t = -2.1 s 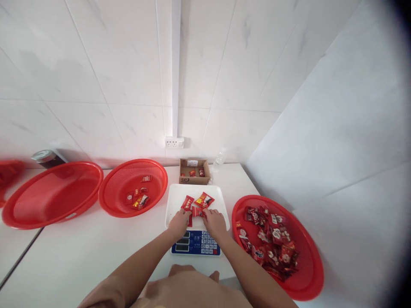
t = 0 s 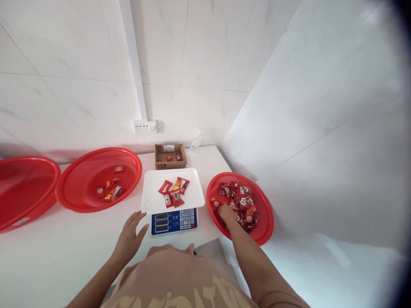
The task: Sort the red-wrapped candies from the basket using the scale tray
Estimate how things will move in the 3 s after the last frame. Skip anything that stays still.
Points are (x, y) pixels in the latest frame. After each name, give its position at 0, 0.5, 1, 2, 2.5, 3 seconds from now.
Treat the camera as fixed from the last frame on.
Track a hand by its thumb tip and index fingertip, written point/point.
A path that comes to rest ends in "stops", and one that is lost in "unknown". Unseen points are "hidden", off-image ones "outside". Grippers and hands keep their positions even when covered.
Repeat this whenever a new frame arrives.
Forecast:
red candy packet with white circle: hidden hidden (195, 193) (192, 199) (191, 199) (185, 194)
left hand: (146, 224)/(145, 214) (149, 224)/(151, 215) (152, 224)/(154, 214) unknown
right hand: (221, 205)/(221, 207) (218, 204)/(219, 203) (193, 192)/(196, 188) (206, 213)/(213, 202) (191, 207)/(191, 198) (199, 205)/(200, 197)

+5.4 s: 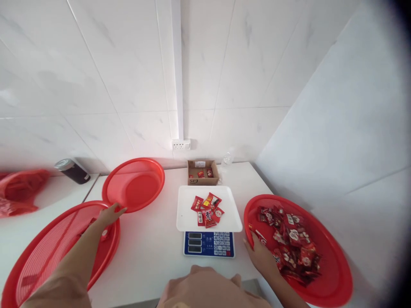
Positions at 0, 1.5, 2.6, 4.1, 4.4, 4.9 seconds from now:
red and yellow snack packet: (213, 201) (213, 201) (213, 201) (198, 229) (183, 214) hidden
red candy packet with white circle: (218, 213) (218, 213) (223, 216) hidden (189, 210) (154, 181)
red candy packet with white lettering: (197, 204) (202, 207) (139, 189) stops
red candy packet with dark logo: (209, 218) (205, 212) (143, 195) (143, 195) (143, 195) hidden
right hand: (247, 239)/(251, 231) (247, 239)/(251, 232) (225, 224)/(224, 211) (201, 213)/(199, 208) (213, 216)/(211, 206) (258, 234)/(266, 225)

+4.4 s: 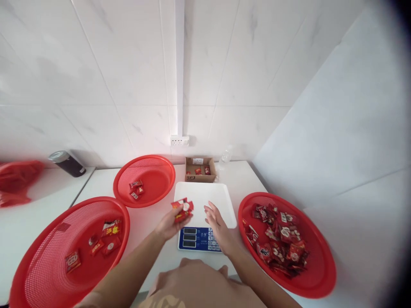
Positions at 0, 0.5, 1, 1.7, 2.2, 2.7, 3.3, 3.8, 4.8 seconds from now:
red candy packet with white circle: (186, 206) (151, 176) stops
red candy packet with dark logo: hidden hidden hidden hidden hidden hidden (193, 209) (196, 214) (204, 198)
dark red candy packet: hidden hidden hidden hidden hidden hidden (204, 220) (214, 211) (220, 210)
left hand: (182, 205)/(185, 204) (168, 206)/(169, 204) (186, 219)/(185, 218) (185, 220)/(184, 219) (182, 223)/(183, 223) (182, 223)/(183, 223) (197, 210)/(200, 209) (191, 211)/(195, 215) (189, 219)/(187, 218)
right hand: (209, 212)/(207, 202) (252, 231)/(259, 222) (255, 228)/(252, 223) (264, 225)/(263, 218) unknown

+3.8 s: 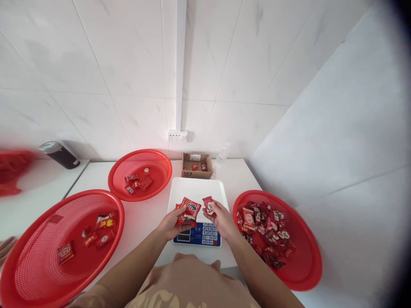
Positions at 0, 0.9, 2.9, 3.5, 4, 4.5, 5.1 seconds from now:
red and yellow snack packet: (184, 219) (181, 216) (187, 205) stops
red candy packet with dark logo: (191, 209) (198, 192) stops
dark red candy packet: hidden hidden hidden (211, 197) (196, 182) stops
left hand: (186, 206)/(190, 210) (184, 214)/(182, 213) (192, 230)/(190, 226) (183, 232)/(182, 228) (175, 229)/(175, 225) stops
right hand: (210, 200)/(207, 199) (210, 211)/(211, 200) unknown

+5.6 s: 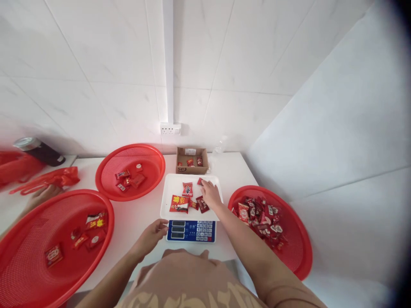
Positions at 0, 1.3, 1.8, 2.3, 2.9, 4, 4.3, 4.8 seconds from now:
dark red candy packet: (201, 182) (199, 193) stops
handful of red candy packets: hidden hidden hidden (254, 236) (202, 234) (187, 242) (188, 241) (188, 245)
left hand: (169, 227)/(169, 223) (170, 239)/(169, 231) (173, 240)/(172, 232) (173, 236)/(173, 229) (200, 235)/(201, 236) (191, 231)/(191, 233) (191, 229)/(187, 235) (194, 239)/(190, 237)
right hand: (200, 188)/(198, 181) (239, 232)/(237, 229) (240, 236)/(238, 230) (254, 225)/(256, 221) (203, 223)/(207, 219) (191, 238)/(194, 242) (197, 232)/(197, 239) (197, 236)/(196, 240)

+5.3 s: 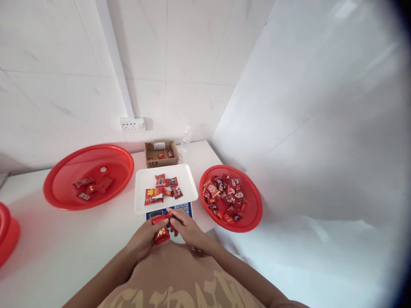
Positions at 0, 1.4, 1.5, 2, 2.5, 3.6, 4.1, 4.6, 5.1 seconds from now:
handful of red candy packets: (162, 229) (147, 225) (148, 225) (147, 228) (146, 230) (147, 224) (165, 225) (164, 225) (166, 229)
left hand: (171, 220)/(173, 220) (153, 213)/(155, 206) (154, 213)/(156, 206) (151, 215)/(154, 210) (151, 217)/(153, 210) (152, 214)/(153, 206) (168, 219)/(166, 212) (162, 217)/(163, 208) (160, 208)/(168, 205)
right hand: (170, 220)/(165, 208) (227, 196)/(227, 196) (228, 194)/(227, 197) (230, 195)/(232, 195) (233, 195)/(233, 196) (219, 187)/(218, 187) (168, 220)/(167, 217) (169, 218)/(170, 218) (162, 221)/(160, 222)

